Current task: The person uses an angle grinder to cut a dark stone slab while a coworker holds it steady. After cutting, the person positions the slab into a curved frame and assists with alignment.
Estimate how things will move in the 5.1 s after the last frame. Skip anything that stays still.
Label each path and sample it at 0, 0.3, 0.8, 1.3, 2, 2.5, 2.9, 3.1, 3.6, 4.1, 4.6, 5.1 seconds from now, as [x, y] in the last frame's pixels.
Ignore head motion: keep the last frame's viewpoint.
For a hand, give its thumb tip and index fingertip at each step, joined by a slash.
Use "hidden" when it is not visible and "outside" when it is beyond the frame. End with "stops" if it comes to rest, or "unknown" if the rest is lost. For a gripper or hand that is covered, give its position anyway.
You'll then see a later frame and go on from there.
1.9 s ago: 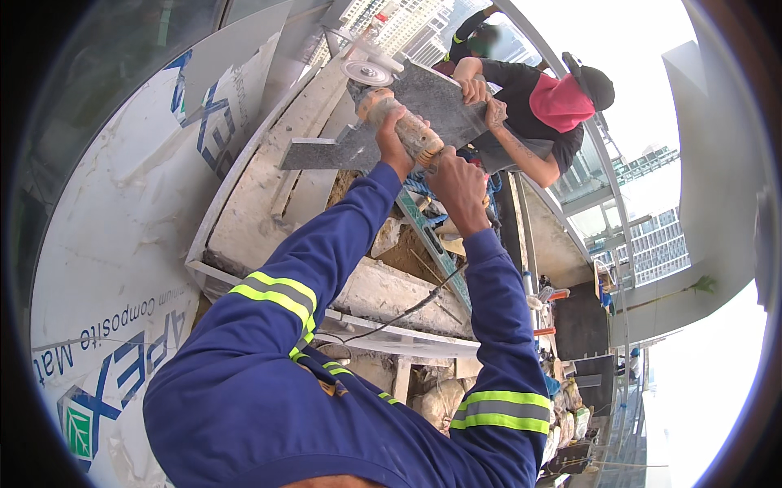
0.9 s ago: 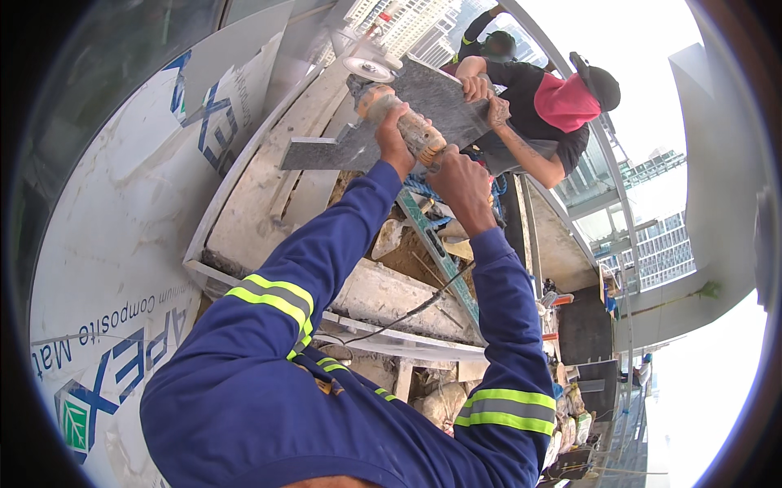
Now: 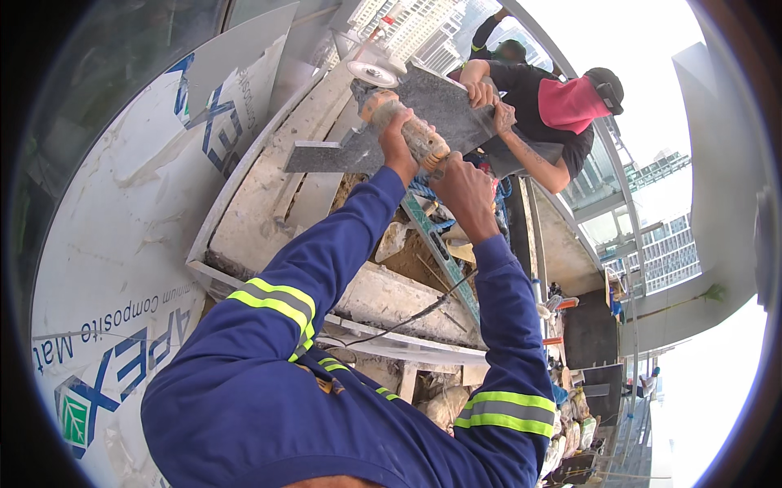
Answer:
angle grinder: [402, 122] [404, 123] [405, 125] [407, 123] [397, 116] [398, 120] [384, 146] [346, 173] [356, 169] stops
left hand: [408, 111]/[410, 114] [409, 111]/[411, 114] [412, 113]/[412, 116] [413, 111]/[413, 114] [409, 106]/[405, 107] [412, 108]/[407, 110] [394, 135]/[394, 135] [354, 161]/[357, 162] [358, 154]/[361, 158] stops
right hand: [439, 180]/[455, 171] [440, 179]/[456, 170] [439, 182]/[456, 172] [439, 180]/[457, 171] [426, 178]/[443, 168] [423, 185]/[441, 176] [403, 215]/[427, 206] [376, 229]/[394, 222] [383, 214]/[401, 205] [383, 210]/[399, 201] [381, 213]/[397, 201] [385, 216]/[401, 205]

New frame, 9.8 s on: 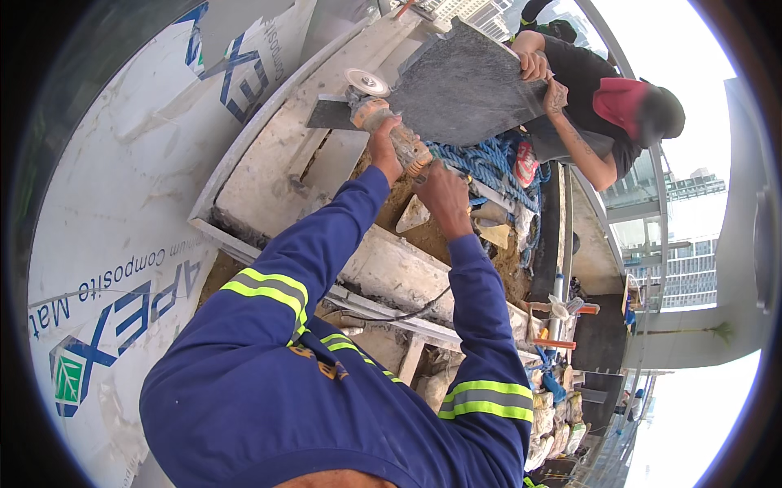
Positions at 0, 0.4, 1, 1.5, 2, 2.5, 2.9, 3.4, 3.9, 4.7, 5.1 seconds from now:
angle grinder: [390, 128] [389, 127] [392, 128] [393, 127] [396, 130] [378, 119] [381, 119] [376, 119] [373, 118] stops
left hand: [396, 118]/[398, 121] [397, 116]/[398, 118] [399, 117]/[400, 120] [401, 117]/[401, 119] [403, 118]/[402, 121] [394, 110]/[386, 110] [400, 111]/[391, 111] [396, 115]/[389, 112] [394, 117]/[387, 114] stops
right hand: [418, 184]/[436, 173] [419, 182]/[437, 171] [420, 182]/[438, 172] [423, 181]/[439, 171] [421, 183]/[439, 173] [392, 181]/[414, 174] [376, 179]/[397, 178] [366, 179]/[387, 180] [361, 181]/[381, 180] [358, 180]/[379, 182] [359, 186]/[381, 189]

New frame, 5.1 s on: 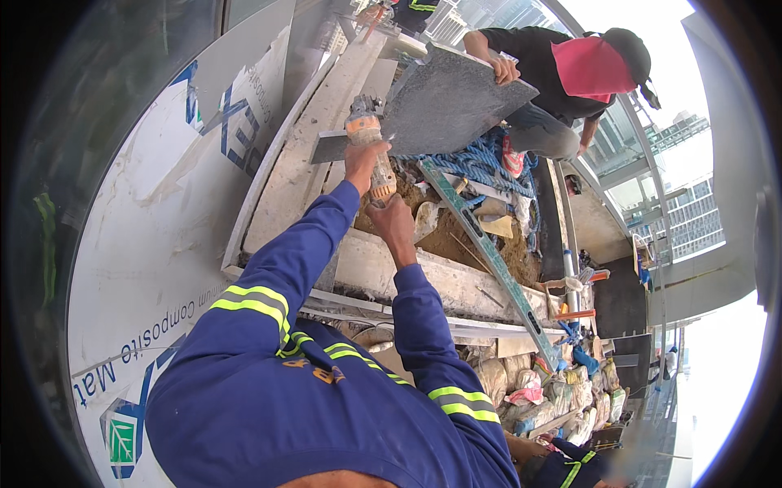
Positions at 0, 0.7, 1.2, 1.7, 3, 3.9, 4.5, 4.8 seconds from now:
angle grinder: [370, 149] [373, 149] [370, 146] [364, 145] [376, 433] [388, 385] [371, 389] [371, 389]
left hand: [389, 146]/[383, 143] [387, 142]/[381, 141] [387, 141]/[381, 140] [381, 141]/[375, 140] [303, 361]/[298, 343] [255, 380]/[249, 348] [270, 366]/[259, 346] [278, 346]/[270, 344]
right hand: [371, 207]/[390, 207] [377, 205]/[394, 204] [366, 203]/[381, 204] [353, 202]/[370, 205] [316, 435]/[311, 439] [352, 381]/[349, 383] [306, 393]/[305, 396] [340, 406]/[338, 409]

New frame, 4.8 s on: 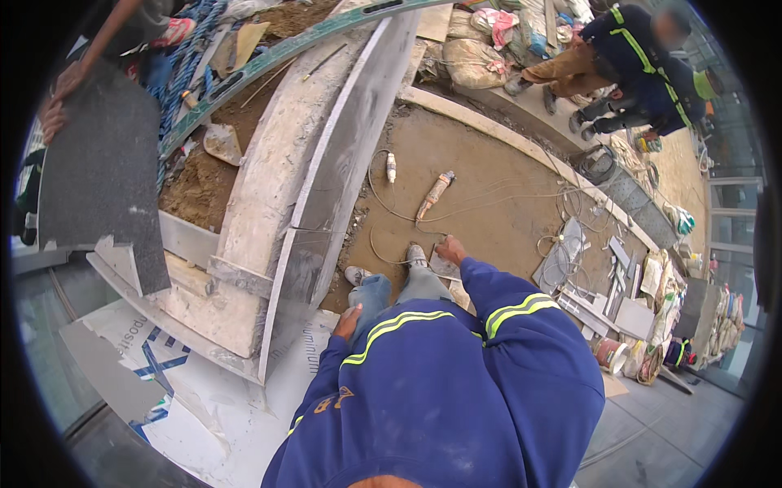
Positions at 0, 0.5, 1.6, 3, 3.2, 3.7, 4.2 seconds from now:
left hand: [359, 305]/[360, 307] [339, 311]/[349, 308] [358, 327]/[358, 328] [248, 378]/[250, 373] [245, 376]/[248, 371] [263, 373]/[248, 369] [272, 373]/[258, 365]
right hand: [438, 250]/[442, 251] [387, 96]/[385, 92] [279, 114]/[278, 112] [328, 224]/[334, 198] [306, 265]/[309, 236] [313, 246]/[301, 240] [313, 222]/[296, 217]

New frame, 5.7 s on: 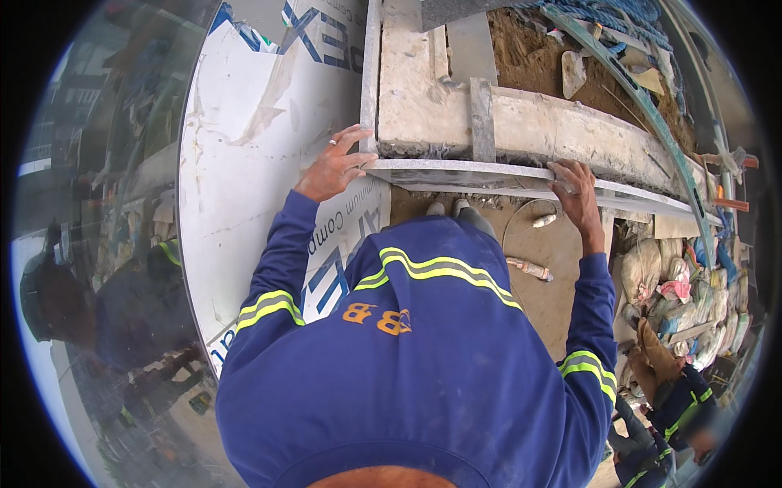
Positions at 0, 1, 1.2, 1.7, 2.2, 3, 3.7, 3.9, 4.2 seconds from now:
small grey stone strip: [481, 120] [481, 120] [481, 114] [463, 132] [475, 136] [509, 120] stops
right hand: [554, 186]/[553, 163] [500, 136]/[516, 131] [473, 134]/[498, 128] [489, 146]/[481, 120] [504, 146]/[493, 122] [504, 134]/[528, 129] [588, 143]/[596, 142] [575, 199]/[586, 195] [519, 187]/[541, 182]

